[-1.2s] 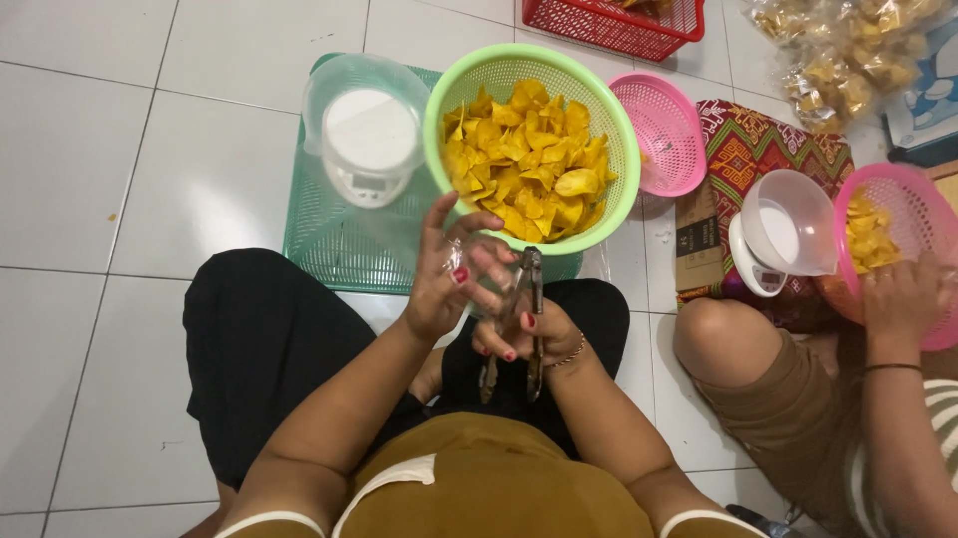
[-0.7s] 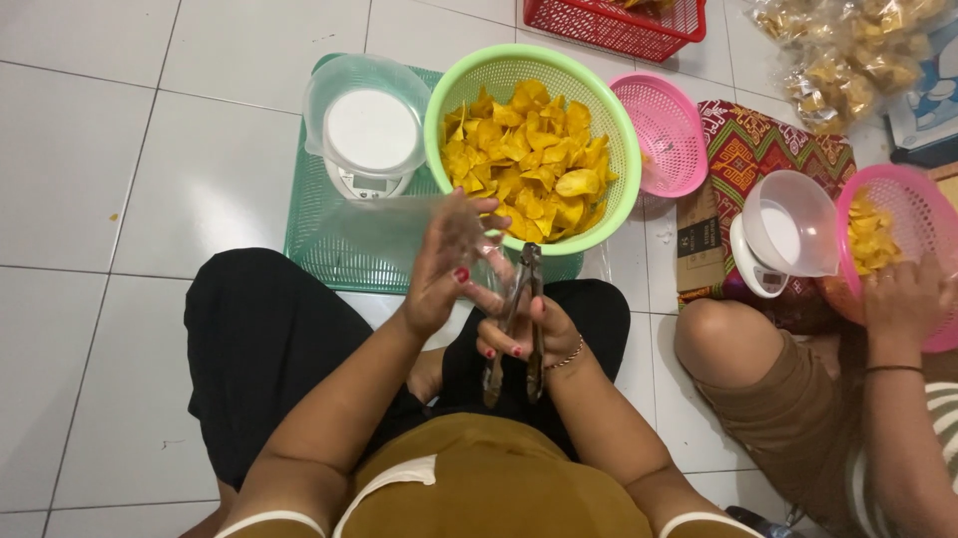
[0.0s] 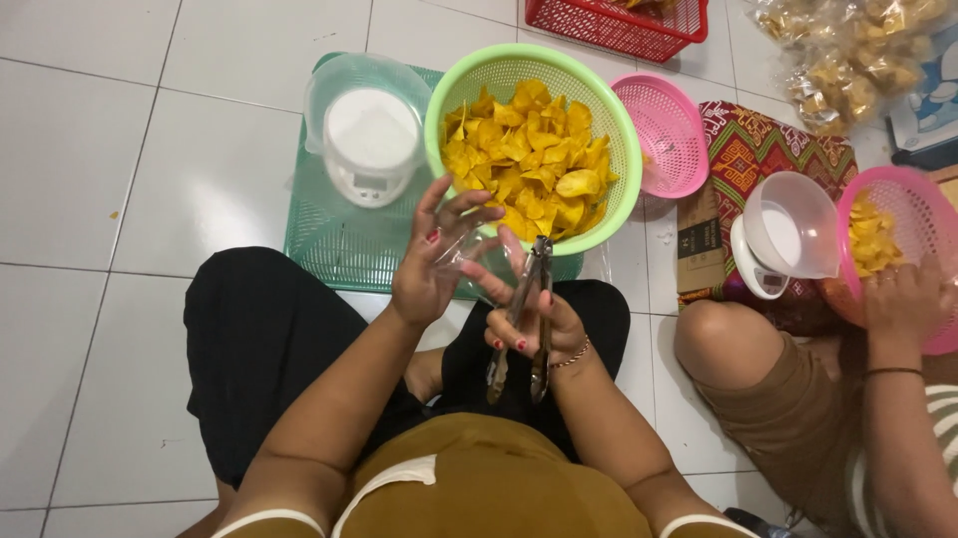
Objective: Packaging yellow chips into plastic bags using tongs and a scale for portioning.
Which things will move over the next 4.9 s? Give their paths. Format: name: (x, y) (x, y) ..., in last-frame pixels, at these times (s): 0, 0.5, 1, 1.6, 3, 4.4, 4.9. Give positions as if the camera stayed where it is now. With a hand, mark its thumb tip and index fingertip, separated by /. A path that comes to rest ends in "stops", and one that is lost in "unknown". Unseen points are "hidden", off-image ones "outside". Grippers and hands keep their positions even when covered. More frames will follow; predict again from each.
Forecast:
metal tongs: (528, 317) (521, 317) (516, 318) (506, 316) (610, 220) (600, 197) (622, 190)
clear plastic bag: (457, 254) (452, 247) (443, 241) (440, 240) (366, 198) (368, 213) (360, 215)
left hand: (446, 235)/(447, 174) (462, 256)/(452, 179) (444, 232)/(436, 178) (451, 237)/(441, 186) (383, 208)/(381, 181) stops
right hand: (548, 295)/(496, 233) (530, 296)/(476, 248) (522, 295)/(473, 252) (510, 298)/(473, 243) (646, 210)/(612, 178) (558, 195)/(587, 182) (591, 191)/(627, 175)

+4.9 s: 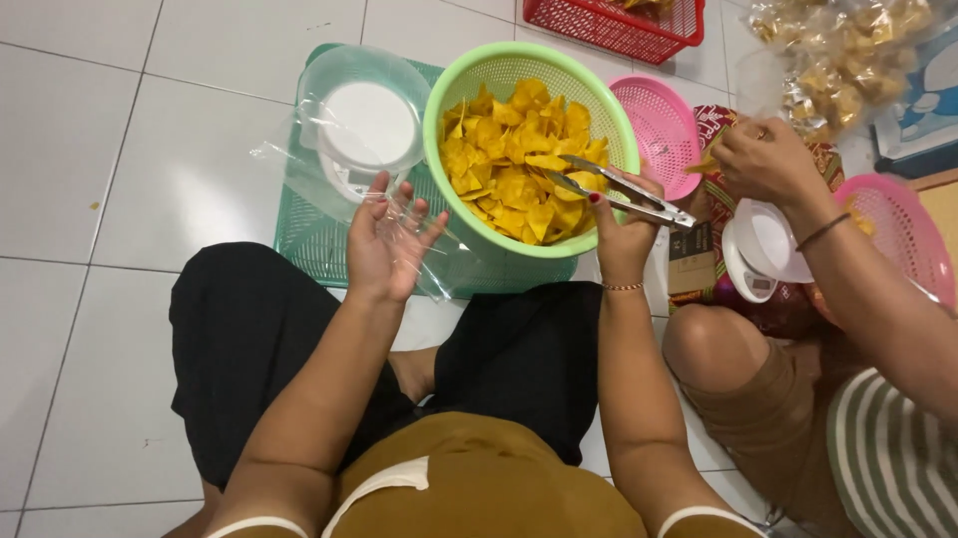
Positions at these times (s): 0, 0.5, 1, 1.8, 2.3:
metal tongs: (621, 191) (576, 192) (577, 202) (639, 216) (653, 222)
right hand: (590, 191)/(626, 176) (531, 213)/(573, 168) (539, 208)/(566, 186) (592, 230)/(645, 179) (610, 222)/(639, 208)

